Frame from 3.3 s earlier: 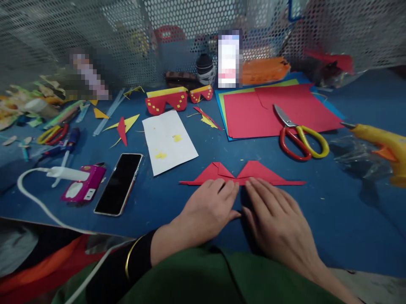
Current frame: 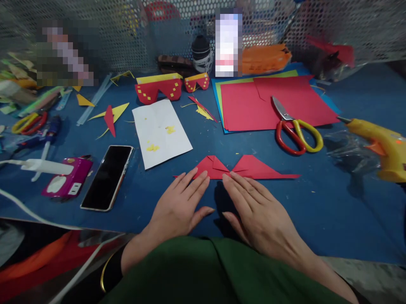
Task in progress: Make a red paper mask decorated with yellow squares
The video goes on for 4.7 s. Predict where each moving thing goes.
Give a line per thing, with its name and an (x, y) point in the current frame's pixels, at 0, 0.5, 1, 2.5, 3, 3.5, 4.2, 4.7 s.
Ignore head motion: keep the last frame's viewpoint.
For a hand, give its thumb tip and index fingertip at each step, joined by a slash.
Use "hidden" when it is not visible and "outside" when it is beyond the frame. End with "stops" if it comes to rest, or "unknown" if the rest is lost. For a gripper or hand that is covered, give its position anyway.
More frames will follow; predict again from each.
plain red folded paper mask: (231, 173) (232, 173) (232, 175) (226, 174) (229, 180) (228, 182) stops
yellow hot glue gun: (383, 143) (383, 143) (383, 143) (383, 143) (399, 145) outside (283, 217) (268, 215)
left hand: (213, 208)/(210, 181) (214, 209)/(210, 180) (195, 204)/(180, 179) (216, 181)/(216, 181) (216, 182)/(218, 185) (216, 183)/(217, 187) (218, 193)/(220, 193) (219, 194)/(221, 191)
right hand: (226, 208)/(224, 183) (257, 202)/(270, 177) (268, 198)/(277, 178) (395, 173)/outside (394, 160)/(385, 163) (373, 185)/(373, 182) (271, 225)/(264, 216) (262, 221)/(260, 204)

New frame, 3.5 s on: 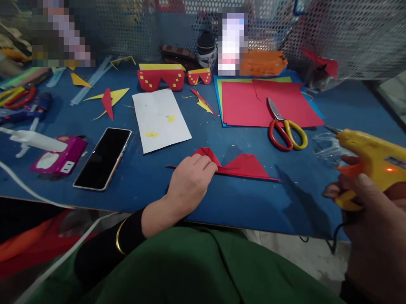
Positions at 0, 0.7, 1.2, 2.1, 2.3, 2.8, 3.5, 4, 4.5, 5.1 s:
yellow hot glue gun: (376, 162) (269, 196) (256, 194) (255, 194) (255, 193) (253, 193) (267, 195) (273, 194) (271, 194) (270, 196)
left hand: (211, 169)/(212, 174) (213, 177)/(215, 178) (214, 178)/(215, 177) (214, 179)/(215, 177) (214, 179)/(215, 177) (214, 178)/(215, 177) (212, 174)/(214, 175) (214, 166)/(211, 170) (219, 172)/(218, 174) (224, 192)/(223, 174)
right hand: (340, 170)/(341, 170) (258, 204)/(252, 199) (250, 202)/(249, 188) (247, 201)/(251, 189) (247, 202)/(252, 189) (247, 200)/(251, 189) (256, 205)/(256, 195) stops

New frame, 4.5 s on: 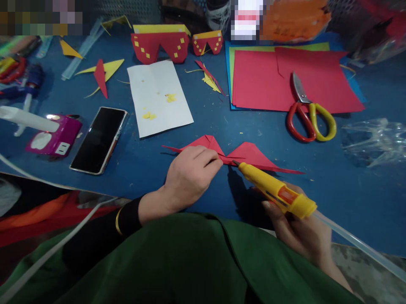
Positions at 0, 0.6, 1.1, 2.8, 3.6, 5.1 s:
plain red folded paper mask: (226, 158) (227, 159) (227, 158) (226, 157) (226, 159) (290, 134)
yellow hot glue gun: (280, 193) (278, 195) (300, 192) outside stops
left hand: (220, 163)/(220, 165) (225, 185)/(225, 165) (225, 188)/(227, 165) (227, 190)/(228, 164) (226, 190)/(226, 164) (221, 155)/(233, 146)
right hand: (265, 200)/(263, 187) (263, 202)/(261, 187) (284, 199)/(273, 218) (352, 182)/(383, 151) (256, 192)/(264, 168) (325, 199)/(336, 208)

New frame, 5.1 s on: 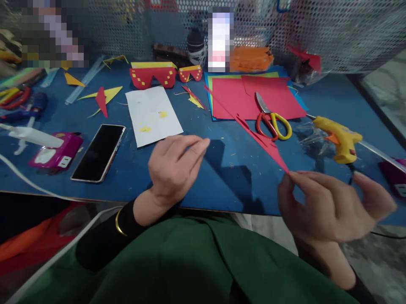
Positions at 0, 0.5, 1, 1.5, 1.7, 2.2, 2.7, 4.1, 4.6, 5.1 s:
plain red folded paper mask: (252, 133) (217, 153) stops
left hand: (204, 152)/(212, 144) (219, 180)/(220, 179) (215, 184)/(214, 181) (214, 177)/(211, 179) (213, 174)/(210, 178) (211, 173)/(209, 180) (210, 174)/(208, 180) (211, 173)/(208, 178) (210, 174)/(207, 178) (215, 176)/(220, 174)
right hand: (283, 178)/(288, 181) (230, 187)/(229, 184) (230, 179)/(225, 182) (226, 176)/(227, 178) stops

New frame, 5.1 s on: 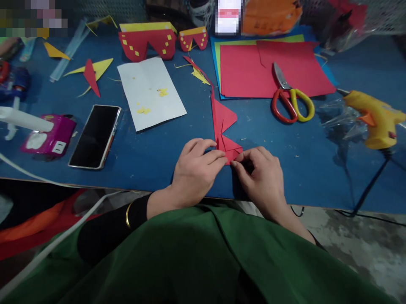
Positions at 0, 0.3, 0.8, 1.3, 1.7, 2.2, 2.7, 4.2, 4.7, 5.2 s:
plain red folded paper mask: (222, 135) (222, 134) (220, 135) (221, 135) (221, 135) (220, 134) (220, 134) (220, 135) (219, 134) (206, 129)
left hand: (223, 163)/(228, 161) (220, 178)/(226, 163) (221, 190)/(226, 168) (220, 190)/(223, 166) (219, 191)/(221, 168) (219, 189)/(219, 168) (219, 188)/(220, 166) (214, 167)/(210, 150) (217, 163)/(215, 165) (182, 157)/(196, 159)
right hand: (235, 160)/(238, 164) (237, 160)/(238, 164) (230, 179)/(222, 159) (237, 184)/(231, 163) (233, 185)/(229, 165) (229, 185)/(224, 166) (227, 186)/(223, 167) (266, 153)/(264, 137) (207, 101)/(215, 103) (218, 101)/(209, 90)

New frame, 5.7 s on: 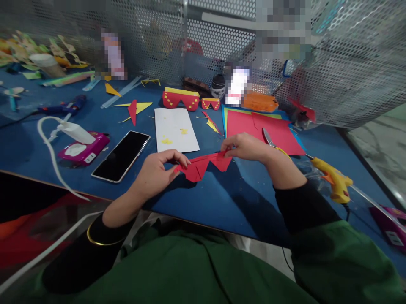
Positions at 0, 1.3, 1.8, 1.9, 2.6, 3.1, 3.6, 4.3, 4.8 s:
plain red folded paper mask: (208, 161) (241, 172) stops
left hand: (184, 167)/(186, 169) (227, 188)/(222, 191) (230, 192)/(229, 193) (230, 192)/(228, 194) (227, 189)/(224, 193) (226, 187)/(224, 191) (227, 186)/(223, 187) (234, 213)/(237, 194) (234, 211)/(235, 194)
right hand: (226, 155)/(222, 155) (244, 198)/(239, 191) (244, 201)/(238, 197) (245, 201)/(239, 199) (241, 195)/(243, 198) (240, 194)/(242, 199) (242, 194)/(245, 198) (239, 209)/(240, 186) (248, 208)/(241, 188)

